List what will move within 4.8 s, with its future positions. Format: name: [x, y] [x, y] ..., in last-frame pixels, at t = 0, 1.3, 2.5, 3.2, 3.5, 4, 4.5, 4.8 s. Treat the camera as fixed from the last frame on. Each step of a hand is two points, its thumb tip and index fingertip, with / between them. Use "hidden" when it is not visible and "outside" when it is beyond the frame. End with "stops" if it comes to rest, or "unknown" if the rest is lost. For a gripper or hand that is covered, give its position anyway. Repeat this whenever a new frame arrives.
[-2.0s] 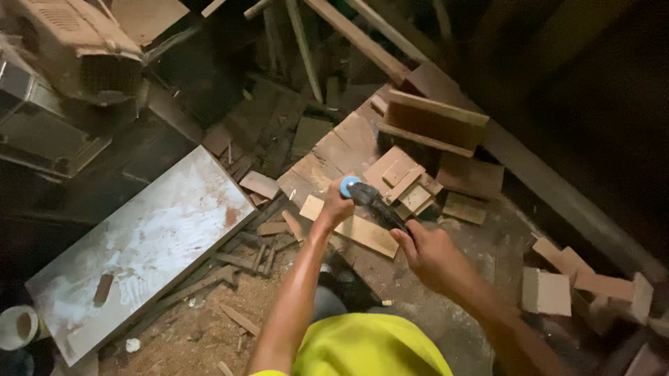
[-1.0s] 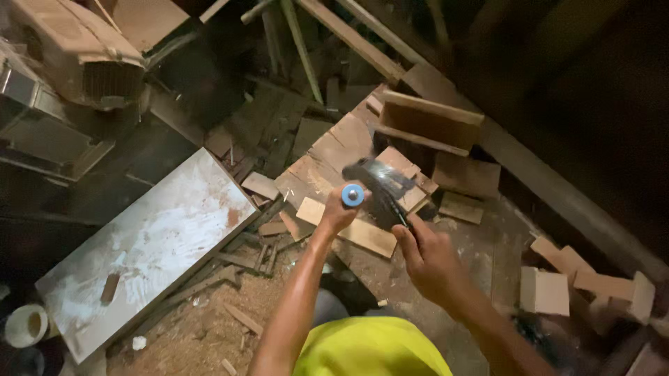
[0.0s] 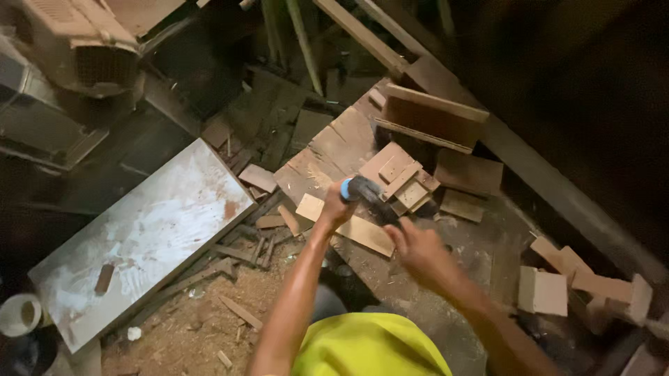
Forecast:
black claw hammer: [378, 206] [405, 275] [410, 302] stops
blue-handled chisel: [346, 192] [304, 203] [291, 222] hidden hidden hidden hidden hidden
light wooden plank with notch: [349, 225] [349, 225] [316, 141] [320, 173] [301, 186] [310, 185] [364, 217] [366, 216]
left hand: [361, 195]/[364, 188] [289, 187]/[295, 193] [239, 222]/[257, 226] [330, 178]/[341, 171] [265, 215]/[314, 151] [246, 173]/[329, 133] [309, 174]/[357, 155] [316, 170]/[362, 159]
right hand: [388, 227]/[394, 238] [410, 286]/[422, 281] [338, 190]/[356, 154] [387, 239]/[395, 175] [365, 245]/[380, 173] [357, 192]/[348, 169] [376, 194]/[371, 178] [380, 183]/[376, 176]

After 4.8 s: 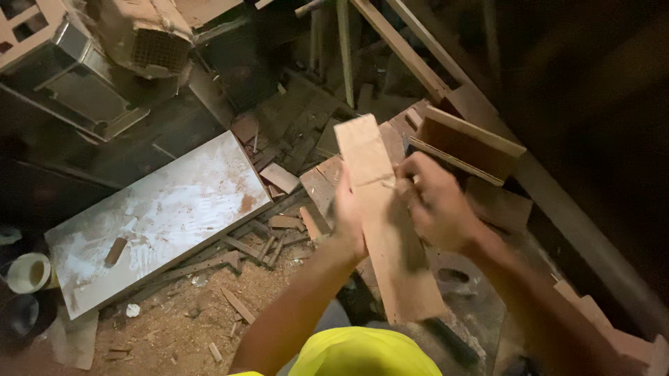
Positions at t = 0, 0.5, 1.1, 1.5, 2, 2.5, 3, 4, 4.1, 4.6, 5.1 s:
black claw hammer: [447, 339] [447, 339] [447, 339] [447, 339] [447, 339] [447, 339] [447, 339] [425, 231] [423, 232] [421, 269] [420, 270]
blue-handled chisel: hidden hidden hidden hidden hidden hidden [362, 187] [362, 187] [362, 187] [365, 190] [371, 160]
light wooden plank with notch: [385, 214] [392, 197] [386, 191] [390, 199] [391, 212] [383, 206] [368, 222] [375, 248] stops
left hand: [343, 168]/[387, 164] [290, 188]/[325, 157] [351, 181]/[344, 148] [374, 196]/[360, 153] [377, 202]/[370, 162] [375, 212]/[380, 196] [361, 216]/[362, 208] [356, 242]/[343, 244] [349, 242]/[339, 254] [345, 206]/[329, 201] [352, 187]/[350, 181]
right hand: [403, 186]/[400, 179] [427, 186]/[395, 172] [446, 177]/[391, 163] [416, 178]/[406, 156] [423, 166]/[416, 160] [395, 214]/[388, 197] [391, 255]/[399, 247] [428, 276]/[430, 274] [425, 276]/[426, 274] [404, 277]/[410, 292] [404, 277]/[403, 293]

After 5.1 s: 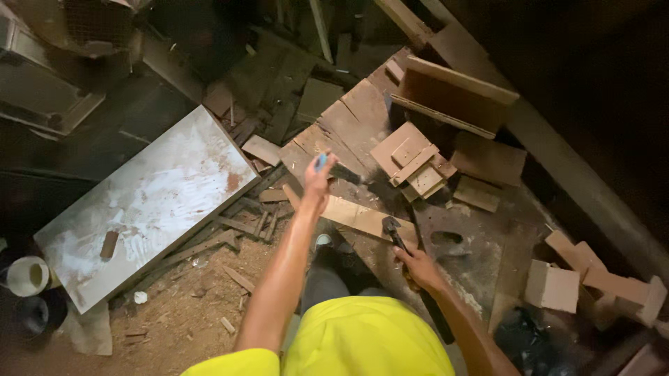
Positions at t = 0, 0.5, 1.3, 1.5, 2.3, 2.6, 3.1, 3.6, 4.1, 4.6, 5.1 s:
black claw hammer: [411, 263] [404, 266] [406, 259] [432, 230] [357, 222] [381, 239] [394, 249] [390, 253] [401, 216] [393, 209] [389, 212]
blue-handled chisel: [337, 170] [354, 211] [359, 223] [334, 220] [288, 193] [293, 197] [294, 198] [295, 190] [309, 179] [300, 155] [310, 166]
left hand: [332, 158]/[329, 152] [367, 197]/[361, 194] [385, 208]/[366, 208] [380, 206]/[361, 204] [366, 215]/[365, 210] [369, 213]/[366, 210] [374, 213]/[365, 209] [366, 217]/[360, 211] [371, 213]/[360, 212] [361, 207]/[348, 202] [365, 214]/[351, 214]
right hand: [396, 249]/[396, 263] [388, 253]/[395, 267] [387, 252]/[394, 249] [422, 251]/[418, 251] [374, 253]/[379, 252] [372, 260]/[377, 250] [371, 252]/[380, 255] [370, 248]/[377, 250] [384, 233]/[394, 233] [389, 242]/[400, 243] [383, 246]/[392, 249]

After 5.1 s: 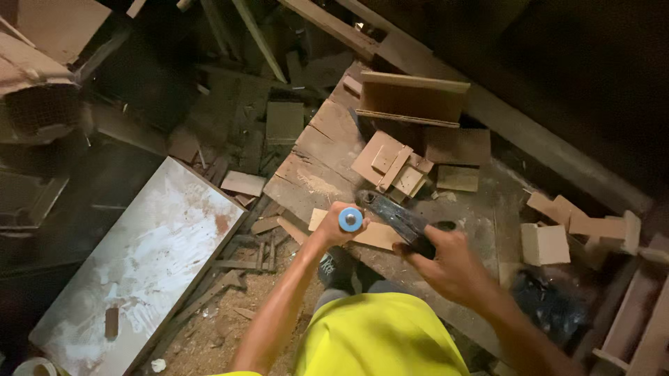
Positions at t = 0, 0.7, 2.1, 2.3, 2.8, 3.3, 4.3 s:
black claw hammer: [402, 222] [387, 232] [490, 282] [379, 230] [495, 279] [451, 254] [381, 243]
right hand: [399, 251]/[407, 250] [400, 263]/[402, 258] [415, 244]/[417, 262] [391, 245]/[387, 242] [418, 248]/[417, 246] [412, 253]/[416, 251] [403, 267]/[397, 252]

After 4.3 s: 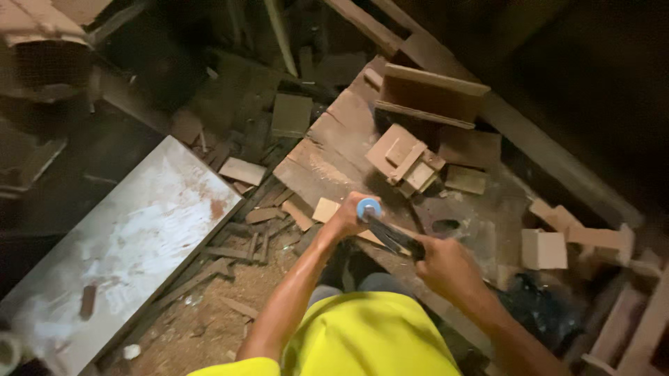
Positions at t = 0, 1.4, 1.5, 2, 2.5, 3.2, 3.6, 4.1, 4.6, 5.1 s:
black claw hammer: [395, 235] [427, 232] [494, 264] [409, 229] [386, 232] [430, 229] [391, 241] [401, 226] [407, 233] [456, 261]
right hand: [415, 260]/[410, 245] [424, 247]/[427, 246] [444, 247]/[445, 254] [414, 253]/[416, 248] [420, 260]/[414, 254] [413, 246]/[419, 252] [422, 261]/[420, 256] [411, 261]/[417, 262] [408, 270]/[417, 269] [419, 271]/[429, 281]

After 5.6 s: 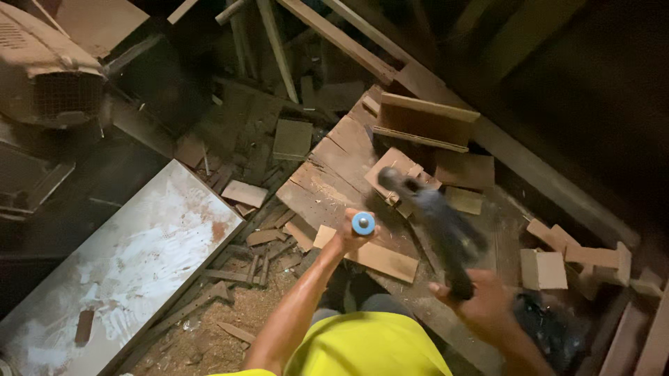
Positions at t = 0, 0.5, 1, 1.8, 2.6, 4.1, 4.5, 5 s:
black claw hammer: [444, 235] [478, 184] [401, 227] [423, 221] [423, 223] [403, 230] [429, 234] [420, 227]
blue-handled chisel: [363, 225] [357, 208] [373, 214] [358, 199] [354, 195] [361, 202] stops
left hand: [380, 228]/[369, 229] [377, 208]/[366, 212] [391, 206]/[390, 206] [378, 199]/[367, 204] [372, 190]/[362, 193] [374, 198]/[375, 197] [375, 198]/[368, 199] [377, 200]/[368, 200]
right hand: [434, 289]/[456, 302] [431, 242]/[443, 257] [408, 252]/[418, 267] [418, 257]/[424, 267] [418, 262]/[426, 270] [414, 258]/[420, 265] [411, 254]/[419, 275] [412, 254]/[421, 270]

